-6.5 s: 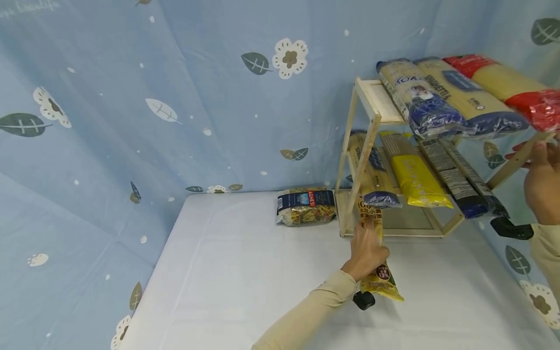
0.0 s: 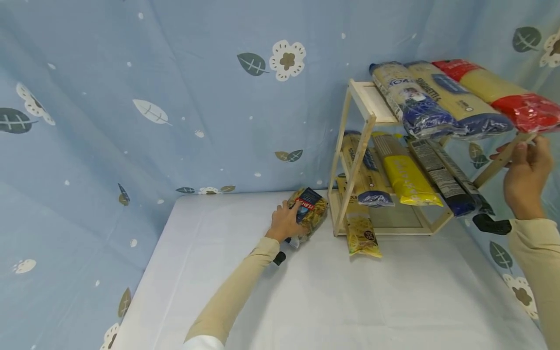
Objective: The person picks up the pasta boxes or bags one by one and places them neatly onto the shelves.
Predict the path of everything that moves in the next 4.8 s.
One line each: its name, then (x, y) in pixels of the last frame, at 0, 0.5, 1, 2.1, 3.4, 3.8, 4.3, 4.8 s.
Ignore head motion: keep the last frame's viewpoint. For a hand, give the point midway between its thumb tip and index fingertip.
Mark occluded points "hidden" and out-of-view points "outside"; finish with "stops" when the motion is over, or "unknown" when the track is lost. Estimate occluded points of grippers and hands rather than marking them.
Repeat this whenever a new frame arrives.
Agnesi short pasta bag with blue label: (305, 215) (304, 230) (308, 248) (353, 271) (399, 226) (397, 217) stops
left hand: (304, 216) (303, 230) (306, 249) (348, 271) (399, 221) (398, 212) (398, 208) (390, 203)

